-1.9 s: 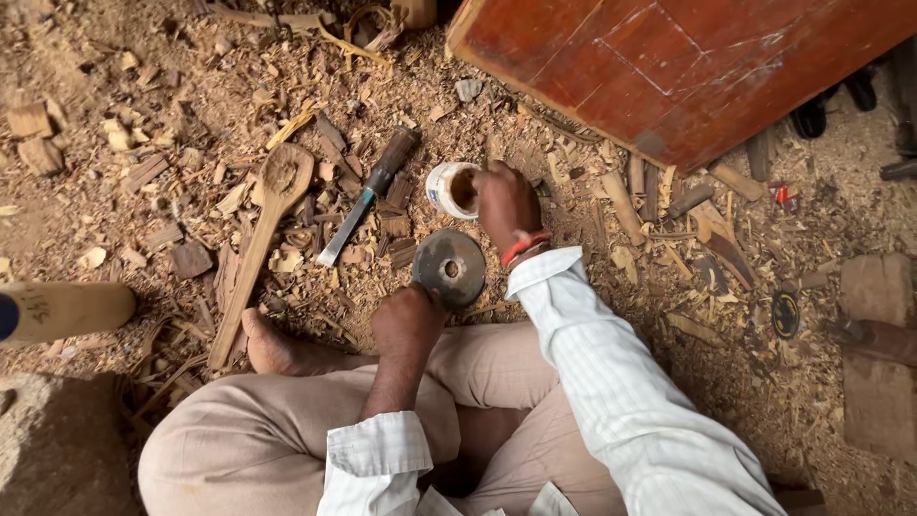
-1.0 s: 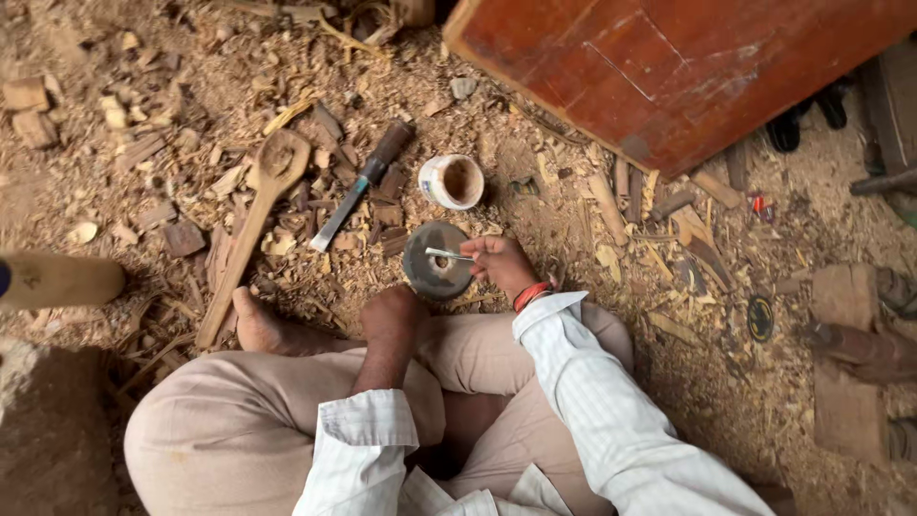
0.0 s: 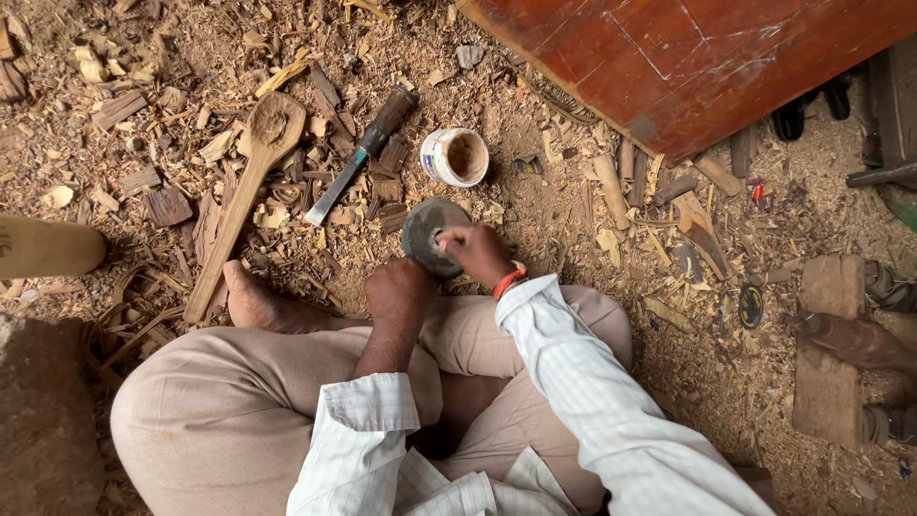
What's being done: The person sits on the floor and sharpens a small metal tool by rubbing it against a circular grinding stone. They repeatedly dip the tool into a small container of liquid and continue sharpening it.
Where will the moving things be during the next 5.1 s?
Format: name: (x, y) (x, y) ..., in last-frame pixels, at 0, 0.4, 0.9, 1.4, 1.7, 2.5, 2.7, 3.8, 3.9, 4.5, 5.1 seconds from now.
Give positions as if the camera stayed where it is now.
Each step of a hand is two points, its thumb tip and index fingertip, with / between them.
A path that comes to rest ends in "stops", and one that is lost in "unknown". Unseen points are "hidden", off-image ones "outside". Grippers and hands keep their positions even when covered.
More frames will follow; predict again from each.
small thin metal blade: (437, 241) (431, 242) (441, 222) (434, 245) (440, 212) (432, 229) (441, 213) (498, 187) (496, 192) (465, 229) (434, 236)
small white plastic jar: (454, 158) (454, 158) (454, 158) (454, 158) (454, 158) (454, 158) (454, 158) (487, 166) (488, 164) (455, 160) (455, 160)
left hand: (421, 268)/(410, 284) (426, 269)/(412, 284) (424, 270)/(414, 283) (424, 270)/(413, 282) (428, 269)/(414, 281) (424, 268)/(413, 280) (429, 269)/(413, 279) (471, 192)/(499, 141) (474, 193)/(494, 135) (392, 152)/(400, 93) (400, 259)/(385, 233)
right hand: (441, 246)/(437, 241) (435, 245)/(435, 240) (443, 232)/(449, 224) (437, 252)/(436, 247) (453, 225)/(453, 222) (438, 240)/(447, 234) (446, 222)/(447, 217) (512, 196)/(506, 190) (509, 198)/(505, 191) (499, 241)/(495, 234) (447, 258)/(438, 239)

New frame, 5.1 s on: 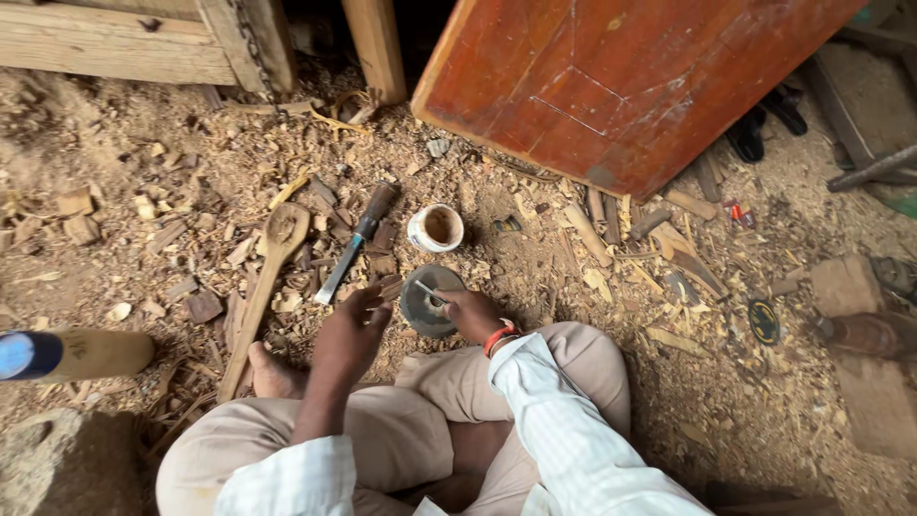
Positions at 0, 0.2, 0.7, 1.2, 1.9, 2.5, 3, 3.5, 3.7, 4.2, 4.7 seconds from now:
left hand: (387, 310)/(376, 292) (398, 322)/(381, 302) (402, 327)/(382, 311) (402, 325)/(385, 307) (399, 325)/(385, 310) (392, 332)/(383, 316) (399, 329)/(384, 314) stops
right hand: (444, 309)/(435, 294) (444, 306)/(444, 299) (441, 305)/(435, 295) (440, 297)/(439, 298) (441, 298)/(438, 296) (431, 298)/(430, 301) (441, 281)/(440, 286) (439, 280)/(439, 286) (438, 279)/(439, 283) (439, 290)/(438, 288) (438, 289)/(434, 294)

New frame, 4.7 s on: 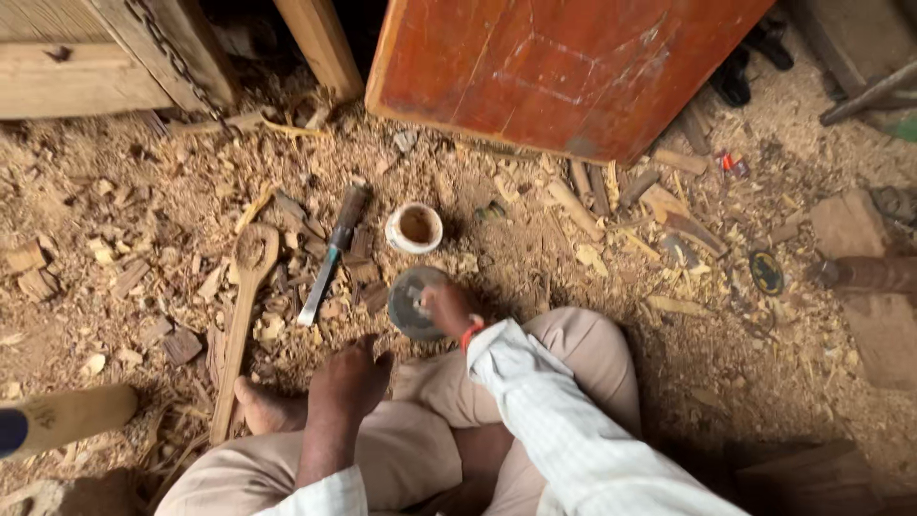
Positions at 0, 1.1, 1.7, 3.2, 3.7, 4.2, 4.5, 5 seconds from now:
small thin metal blade: (418, 294) (468, 249) (473, 237) (439, 295) (427, 293) (423, 305) (423, 308) (424, 281)
small white plastic jar: (414, 228) (414, 228) (437, 224) (412, 231) stops
left hand: (388, 347)/(374, 330) (414, 272)/(375, 203) (440, 250)/(447, 200) (349, 318)/(343, 298) (342, 307)/(334, 290) stops
right hand: (426, 293)/(423, 299) (487, 266)/(477, 249) (489, 245)/(488, 242) (449, 301)/(446, 297) (436, 300)/(435, 294) (430, 297)/(430, 296) (429, 298)/(431, 298) (435, 289)/(436, 290)

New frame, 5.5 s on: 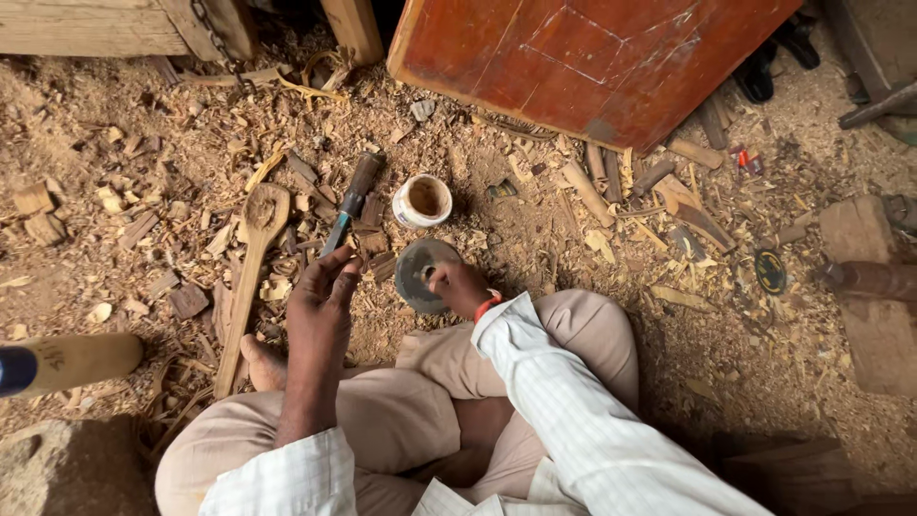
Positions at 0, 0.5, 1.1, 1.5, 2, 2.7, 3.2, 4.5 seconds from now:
small thin metal blade: (430, 274) (433, 246) (425, 274) (427, 260) (448, 250) (438, 217) (430, 192) (419, 284)
left hand: (353, 265)/(348, 249) (355, 263)/(350, 247) (353, 264)/(350, 248) (352, 264)/(349, 247) (351, 265)/(348, 247) (345, 265)/(340, 247) (353, 268)/(350, 251) (398, 272)/(394, 274)
right hand: (431, 277)/(433, 276) (440, 252)/(443, 253) (436, 276)/(435, 274) (438, 260)/(439, 261) (459, 253)/(448, 244) (437, 195)/(430, 192) (450, 192)/(444, 191) (438, 297)/(432, 290)

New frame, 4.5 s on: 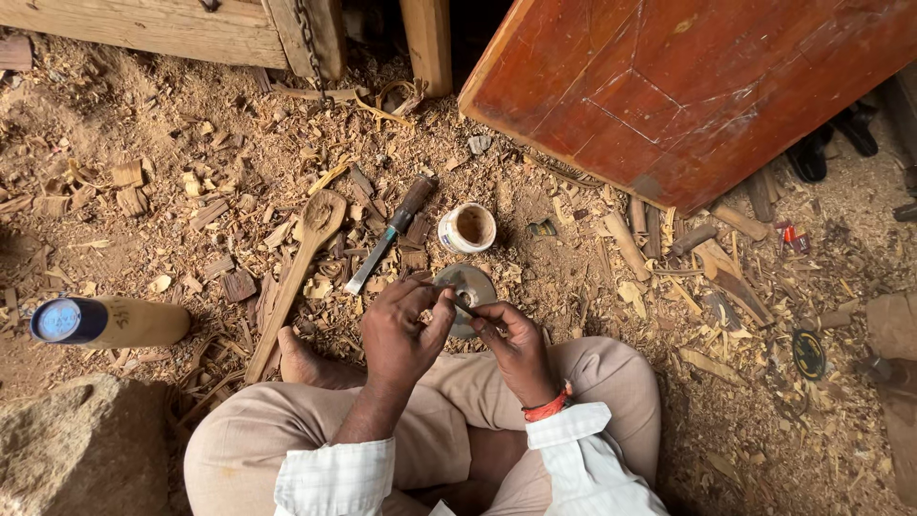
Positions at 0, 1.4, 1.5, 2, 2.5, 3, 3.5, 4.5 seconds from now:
small thin metal blade: (461, 308) (459, 308) (460, 309) (460, 306) (462, 302) (463, 302) (462, 304) (428, 264)
left hand: (446, 293)/(440, 294) (454, 301)/(454, 306) (454, 298)/(455, 307) (449, 289)/(454, 294) (470, 306)/(457, 278) (466, 305)/(456, 277) (465, 304)/(454, 276) (425, 277)/(437, 285)
right hand: (476, 324)/(472, 316) (480, 322)/(468, 313) (481, 322)/(468, 314) (480, 323)/(467, 315) (479, 325)/(468, 316) (479, 326)/(466, 317) (479, 326)/(464, 318) (550, 226)/(544, 208)

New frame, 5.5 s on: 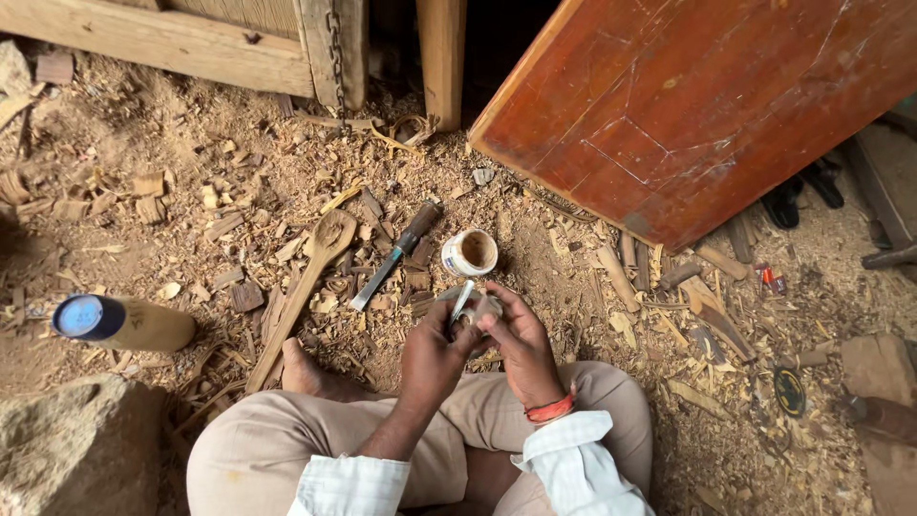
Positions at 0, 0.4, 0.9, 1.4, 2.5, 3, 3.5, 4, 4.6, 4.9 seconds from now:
small thin metal blade: (461, 301) (471, 295) (478, 309) (474, 308) (480, 317) (484, 308) (486, 317) (489, 317) (491, 334) (490, 329)
small flat honing stone piece: (487, 308) (490, 300) (493, 292) (494, 288) (495, 319) (534, 317) (502, 323) (514, 275) (509, 325) (509, 322)
left hand: (477, 326)/(465, 306) (465, 314)/(476, 298) (470, 323)/(483, 314) (471, 324)/(486, 311) (473, 335)/(490, 325) (475, 332)/(497, 322) (480, 335)/(499, 324) (481, 348)/(500, 335) stops
right hand: (495, 312)/(484, 287) (492, 308)/(496, 290) (496, 300)/(499, 295) (495, 301)/(497, 300) (493, 325)/(500, 325) (525, 346)/(533, 340) (504, 322)/(513, 322) (516, 301)/(520, 297) (507, 328)/(515, 331) (506, 323)/(511, 327)

